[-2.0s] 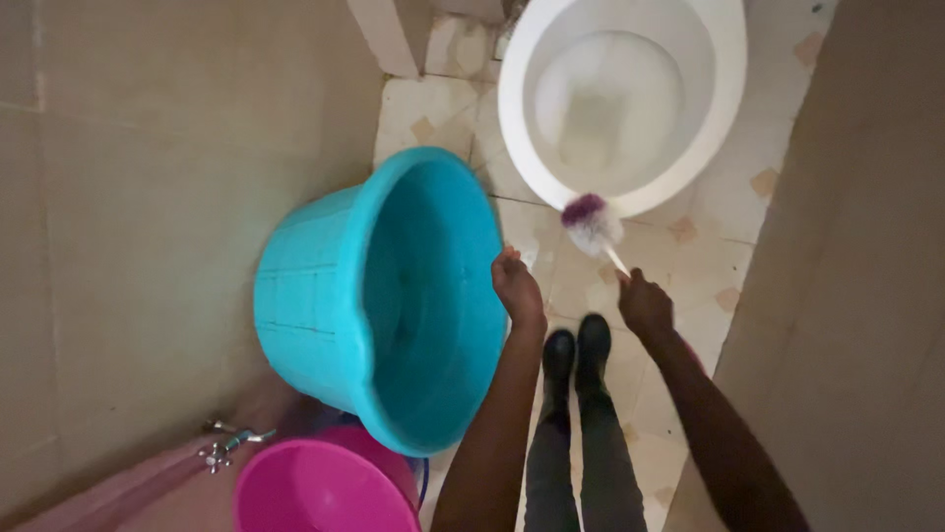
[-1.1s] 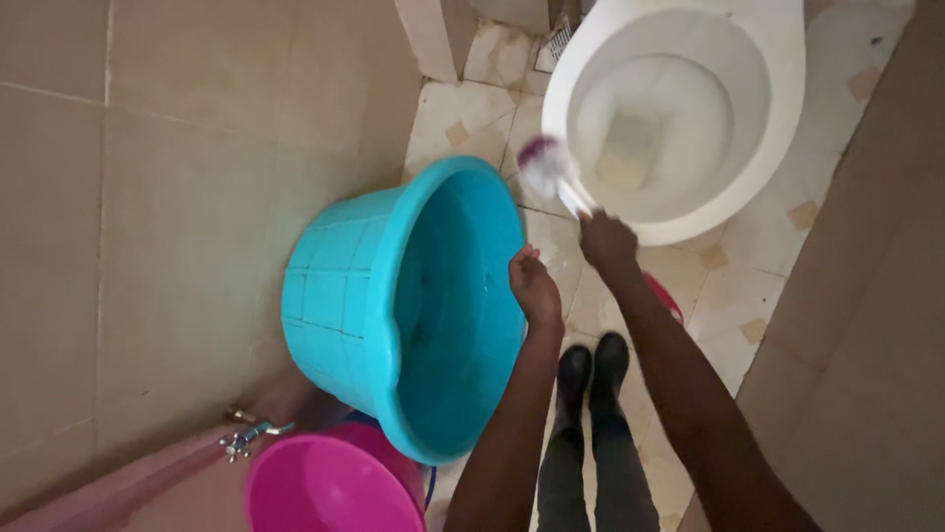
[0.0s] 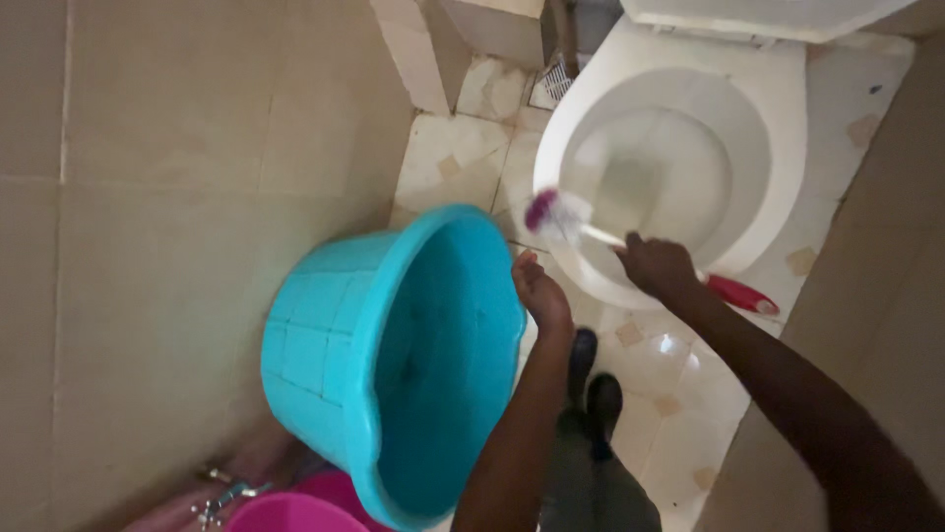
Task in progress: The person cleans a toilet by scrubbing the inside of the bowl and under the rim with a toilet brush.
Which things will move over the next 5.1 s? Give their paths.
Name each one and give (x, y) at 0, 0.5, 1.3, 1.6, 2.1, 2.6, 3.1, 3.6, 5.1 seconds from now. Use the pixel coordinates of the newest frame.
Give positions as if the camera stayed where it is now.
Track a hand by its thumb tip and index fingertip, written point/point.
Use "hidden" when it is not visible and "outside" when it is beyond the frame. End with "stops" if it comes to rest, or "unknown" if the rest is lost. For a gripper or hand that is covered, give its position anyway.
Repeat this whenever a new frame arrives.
white toilet brush with purple-tipped bristles and red handle: (628, 247) (624, 201) (711, 237) (679, 224) (654, 171) (674, 244) (684, 248) (691, 265) (664, 287)
left hand: (516, 265)/(527, 255) (533, 258)/(512, 252) (555, 264)/(539, 253) (548, 262)/(541, 250) (551, 239)/(549, 232) (550, 237)/(551, 227) (561, 256)/(561, 245) (570, 261)/(576, 251) (591, 270)/(606, 277)
right hand: (617, 253)/(637, 251) (618, 207)/(636, 207) (719, 269)/(726, 239) (697, 243)/(702, 234) (653, 169)/(662, 166) (628, 257)/(641, 267) (733, 222)/(716, 235) (688, 251)/(696, 262) (609, 352)/(613, 346)

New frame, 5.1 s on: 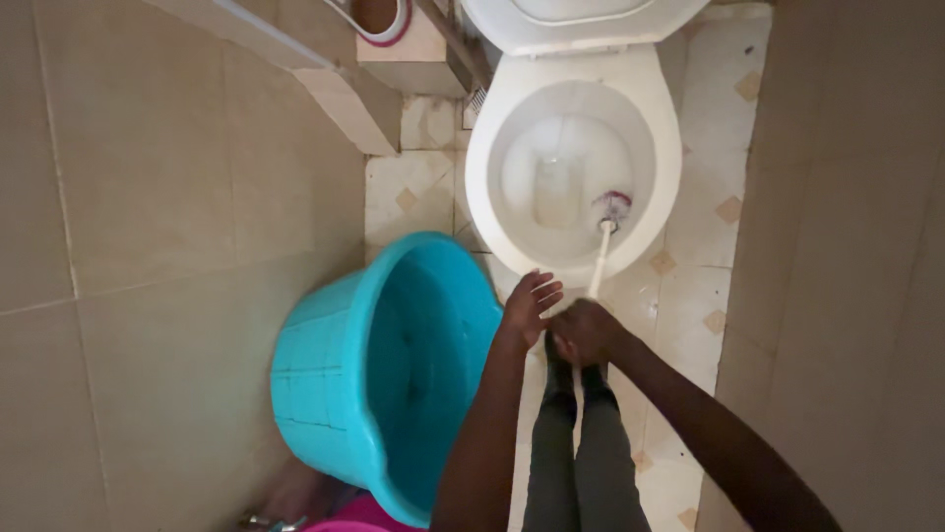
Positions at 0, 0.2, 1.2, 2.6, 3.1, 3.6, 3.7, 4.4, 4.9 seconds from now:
white toilet brush with purple-tipped bristles and red handle: (598, 275) (609, 209) (608, 229) (574, 290) (590, 288) (690, 255) (709, 241) (668, 270) (623, 311)
left hand: (534, 273)/(551, 276) (531, 277)/(542, 277) (548, 266)/(567, 272) (556, 295)/(574, 298) (596, 320)/(595, 327) (633, 323)/(642, 312) (618, 306)/(620, 303) (585, 310)/(588, 308) (548, 330)/(552, 329)
right hand: (563, 341)/(566, 335) (586, 270)/(587, 263) (576, 270)/(580, 267) (563, 301)/(566, 293) (602, 310)/(595, 308) (689, 263)/(698, 280) (703, 247)/(718, 258) (667, 286)/(683, 280) (630, 320)/(643, 320)

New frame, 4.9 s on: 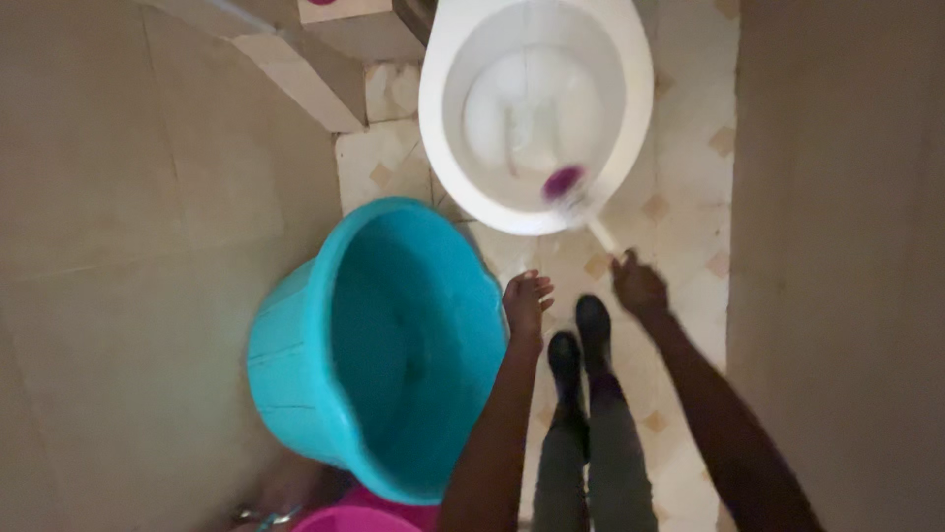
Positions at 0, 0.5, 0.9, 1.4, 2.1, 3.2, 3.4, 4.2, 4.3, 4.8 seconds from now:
white toilet brush with purple-tipped bristles and red handle: (610, 247) (643, 263) (625, 261) (613, 269) (558, 277) (550, 285) (567, 272) (523, 213) (554, 229) (533, 186)
left hand: (530, 276)/(536, 274) (494, 278)/(508, 274) (505, 286)/(516, 281) (493, 292)/(504, 286) (490, 291)/(503, 288) (487, 292)/(500, 289) (483, 289)/(494, 285) (456, 281)/(468, 274) (444, 281)/(458, 275) (440, 255)/(457, 250)
right hand: (617, 255)/(632, 254) (634, 277)/(638, 273) (613, 270)/(616, 282) (601, 277)/(610, 278) (554, 284)/(567, 287) (548, 298)/(558, 309) (557, 279)/(557, 291) (518, 222)/(543, 219) (545, 235)/(572, 227) (529, 193)/(554, 183)

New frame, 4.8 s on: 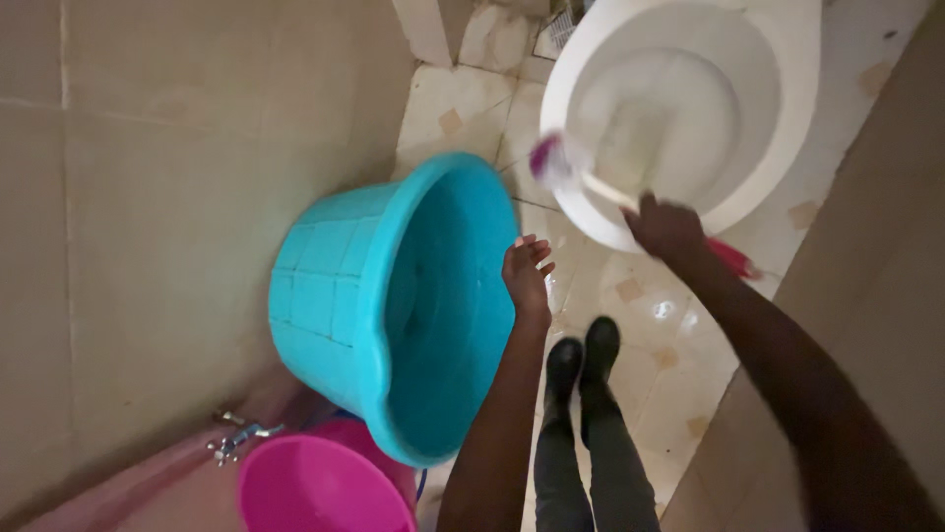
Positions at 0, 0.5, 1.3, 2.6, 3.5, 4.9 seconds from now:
white toilet brush with purple-tipped bristles and red handle: (629, 204) (601, 151) (604, 194) (695, 200) (628, 213) (628, 190)
left hand: (519, 242)/(533, 242) (540, 218)/(548, 220) (552, 208)/(562, 213) (701, 205)/(686, 190) (632, 136)/(636, 125) (674, 155)/(667, 165)
right hand: (625, 211)/(650, 208) (597, 168)/(620, 171) (596, 200)/(621, 203) (661, 217)/(671, 212) (605, 196)/(606, 206) (603, 207)/(606, 209)

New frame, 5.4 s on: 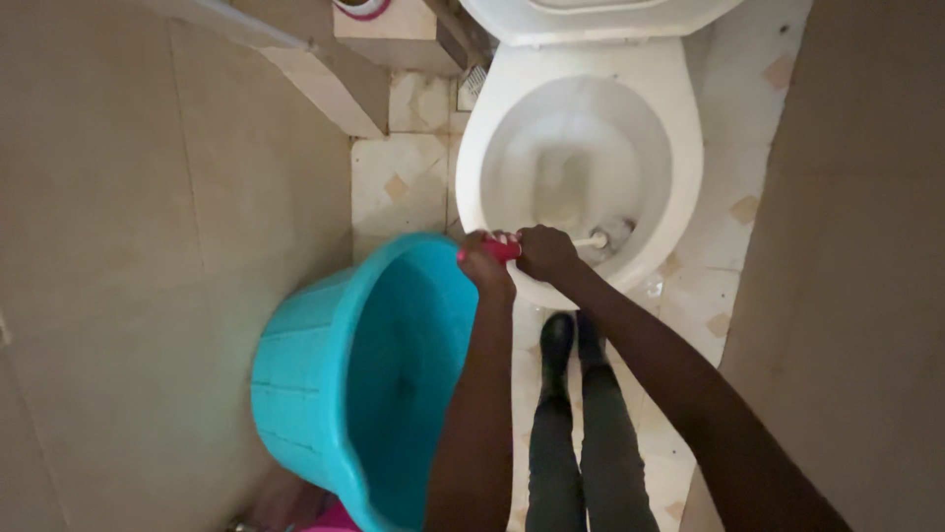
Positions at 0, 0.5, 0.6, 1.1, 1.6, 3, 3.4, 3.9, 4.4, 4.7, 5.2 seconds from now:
white toilet brush with purple-tipped bristles and red handle: (555, 245) (591, 234) (595, 241) (570, 255) (633, 241) (573, 263) (539, 252) (531, 251) (537, 230) (553, 255) (563, 266)
left hand: (476, 234)/(490, 236) (607, 217)/(593, 214) (648, 227)/(629, 215) (509, 275)/(511, 271) (563, 228)/(556, 209) (643, 328)/(643, 309) (560, 339)/(573, 327) (564, 325)/(559, 298) (545, 215)/(546, 217) (548, 225)/(557, 234) (559, 251)/(562, 256)
right hand: (519, 257)/(524, 251) (511, 257)/(523, 251) (513, 265)/(524, 256) (525, 269)/(530, 258) (641, 213)/(631, 221) (581, 262)/(580, 267) (564, 263)/(547, 264) (531, 250)/(519, 250) (552, 301)/(552, 255) (591, 288)/(579, 291) (638, 285)/(625, 290)

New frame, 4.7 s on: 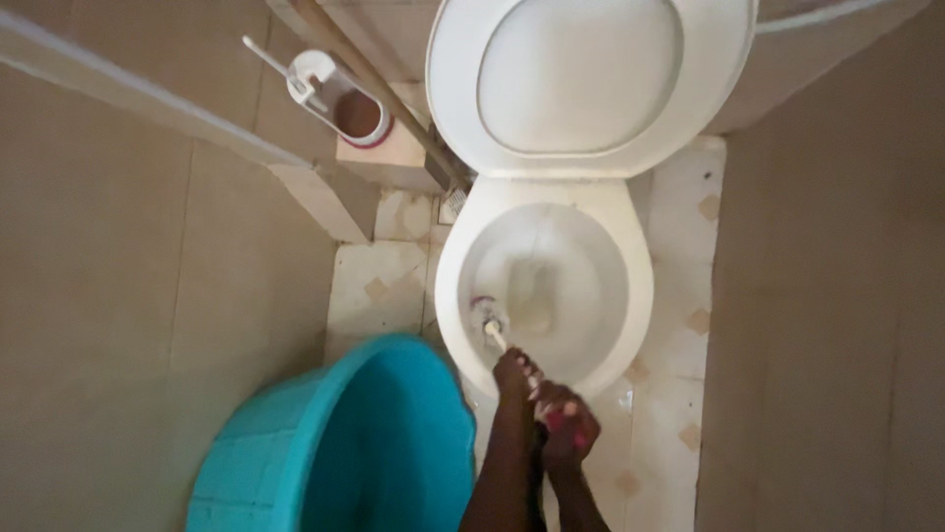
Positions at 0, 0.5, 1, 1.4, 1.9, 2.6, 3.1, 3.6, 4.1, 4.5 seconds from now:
white toilet brush with purple-tipped bristles and red handle: (520, 366) (531, 377) (510, 320) (520, 307) (506, 307) (576, 328) (576, 323) (583, 348) (593, 386) (558, 335)
left hand: (517, 336)/(525, 345) (528, 360)/(532, 366) (519, 321)/(520, 323) (521, 310)/(523, 315) (505, 298)/(510, 304) (550, 356)/(558, 355) (543, 339)/(546, 335) (536, 328)/(538, 324) (516, 326)/(518, 320) (505, 319)/(511, 315)
right hand: (552, 402)/(541, 405) (598, 398)/(587, 403) (551, 374)/(537, 367) (529, 354)/(521, 348) (495, 363)/(491, 351) (561, 416)/(558, 407) (582, 423)/(574, 408) (571, 423)/(574, 414) (585, 454)/(586, 443) (546, 415)/(543, 401)

